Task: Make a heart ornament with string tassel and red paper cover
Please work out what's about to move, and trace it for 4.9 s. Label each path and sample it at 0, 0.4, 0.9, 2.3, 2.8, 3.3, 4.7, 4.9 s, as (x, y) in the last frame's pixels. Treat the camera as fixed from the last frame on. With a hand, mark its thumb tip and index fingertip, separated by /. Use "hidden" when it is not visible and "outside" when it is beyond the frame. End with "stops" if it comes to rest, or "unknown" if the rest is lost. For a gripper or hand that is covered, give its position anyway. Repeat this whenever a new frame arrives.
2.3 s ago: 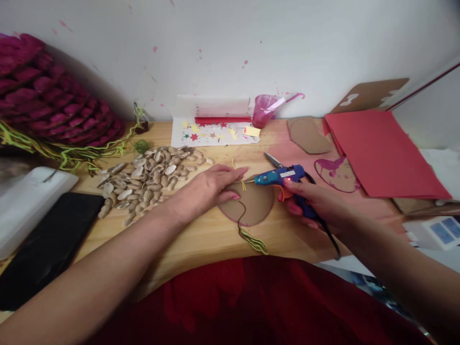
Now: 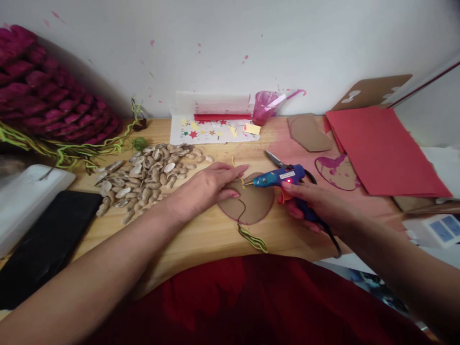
blue hot glue gun: (286, 177) (288, 179) (288, 184) (285, 177) (282, 176) (285, 178) (326, 234) (322, 239)
left hand: (238, 193)/(247, 168) (238, 193)/(248, 169) (239, 192)/(248, 169) (237, 193)/(248, 169) (238, 192)/(247, 168) (238, 192)/(249, 169) (232, 230)/(234, 197) (228, 228)/(235, 194)
right hand: (278, 184)/(288, 196) (283, 185)/(287, 201) (283, 188)/(285, 206) (278, 183)/(284, 199) (277, 183)/(283, 199) (280, 185)/(289, 202) (325, 242)/(308, 257) (320, 249)/(304, 265)

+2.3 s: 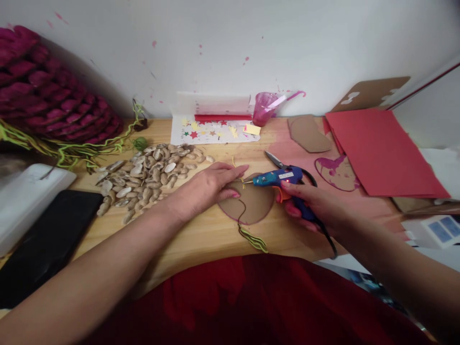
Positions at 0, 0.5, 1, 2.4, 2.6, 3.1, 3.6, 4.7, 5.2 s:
blue hot glue gun: (285, 177) (282, 177) (285, 178) (325, 234) (321, 238) (306, 233) (298, 228) (294, 229) (293, 222)
left hand: (238, 193)/(248, 169) (238, 192)/(247, 168) (238, 193)/(249, 169) (232, 230)/(235, 197) (228, 228)/(236, 194) (239, 247)/(251, 232) (237, 247)/(249, 236) stops
right hand: (278, 184)/(284, 199) (277, 183)/(283, 199) (280, 185)/(288, 202) (324, 241)/(308, 257) (320, 249)/(304, 264) (302, 247)/(301, 262) (291, 240)/(306, 261) (287, 245)/(304, 260) (283, 238)/(301, 256)

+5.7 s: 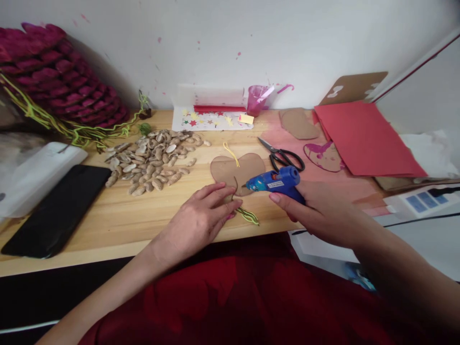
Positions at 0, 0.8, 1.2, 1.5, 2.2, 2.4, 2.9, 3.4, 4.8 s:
blue hot glue gun: (278, 182) (289, 169) (285, 175) (287, 173) (283, 181) (283, 180) (282, 178) (282, 172) (285, 178)
left hand: (231, 215)/(242, 203) (233, 213)/(242, 208) (235, 215)/(248, 208) (235, 203)/(246, 198) (235, 213)/(251, 205) (235, 214)/(251, 205) (235, 215)/(248, 207) (233, 218)/(250, 208) (228, 212)/(245, 200)
right hand: (272, 195)/(294, 213) (281, 176)/(283, 191) (277, 184)/(284, 200) (279, 181)/(284, 196) (277, 191)/(280, 208) (276, 190)/(284, 209) (276, 185)/(281, 203) (275, 178)/(282, 195) (280, 182)/(283, 202)

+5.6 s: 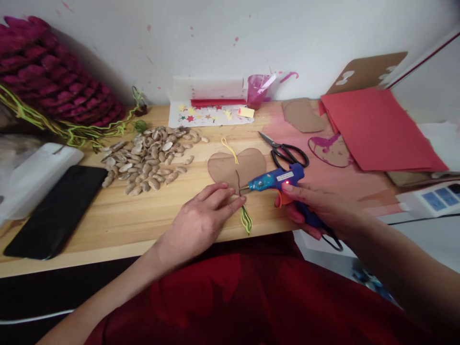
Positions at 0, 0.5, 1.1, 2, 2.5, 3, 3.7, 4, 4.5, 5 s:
blue hot glue gun: (285, 178) (285, 175) (284, 173) (283, 170) (282, 169) (279, 173) (276, 165) (274, 162) (281, 165) (284, 165)
right hand: (278, 184)/(285, 205) (277, 182)/(281, 200) (276, 182)/(279, 199) (276, 177)/(279, 195) (274, 178)/(284, 195) (270, 183)/(289, 206) unknown

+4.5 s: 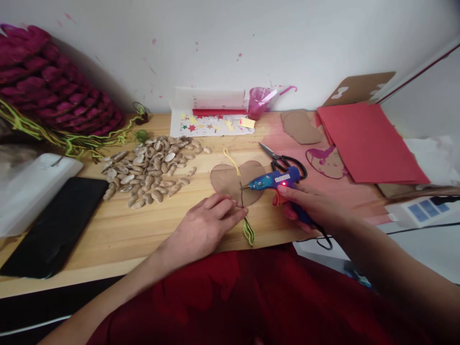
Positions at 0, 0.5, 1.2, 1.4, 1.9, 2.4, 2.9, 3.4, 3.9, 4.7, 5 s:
blue hot glue gun: (282, 179) (285, 179) (279, 174) (280, 170) (281, 179) (279, 170) (280, 175) (280, 174) (284, 183) (277, 174) (281, 175)
right hand: (275, 187)/(280, 202) (279, 184)/(285, 202) (273, 179)/(279, 195) (274, 176)/(279, 192) (277, 184)/(285, 204) (275, 176)/(279, 192) (274, 181)/(279, 196) (274, 179)/(279, 194) (278, 189)/(284, 207) (273, 179)/(277, 195) (277, 180)/(281, 199)

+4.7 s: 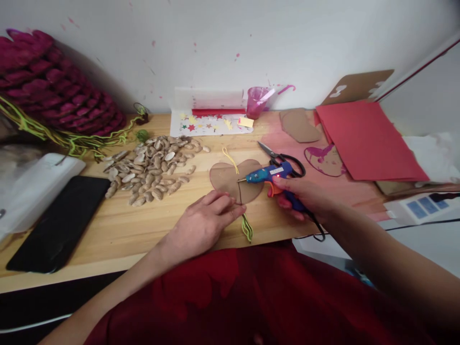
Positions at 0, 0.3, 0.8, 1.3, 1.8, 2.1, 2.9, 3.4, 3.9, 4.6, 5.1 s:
blue hot glue gun: (276, 172) (280, 173) (281, 189) (276, 171) (289, 176) (305, 178) (326, 176) stops
red paper sheet: (367, 141) (367, 141) (367, 141) (367, 141) (367, 141) (367, 141) (367, 141) (367, 141) (367, 141) (389, 124) (391, 116)
left hand: (226, 217)/(244, 208) (226, 216)/(245, 208) (227, 218)/(246, 209) (226, 217)/(245, 209) (221, 216)/(243, 204) (215, 209)/(234, 199) (216, 213)/(230, 203) (219, 215)/(230, 202) (220, 216)/(230, 203) (217, 216)/(227, 203) (217, 215)/(226, 203)
right hand: (271, 177)/(276, 193) (275, 178)/(279, 197) (278, 194)/(284, 213) (272, 175)/(278, 190) (289, 189)/(288, 197) (317, 193)/(313, 205) (345, 187)/(342, 168) (344, 189)/(340, 172) (351, 171)/(360, 158) (448, 130)/(436, 122) (380, 152)/(372, 154)

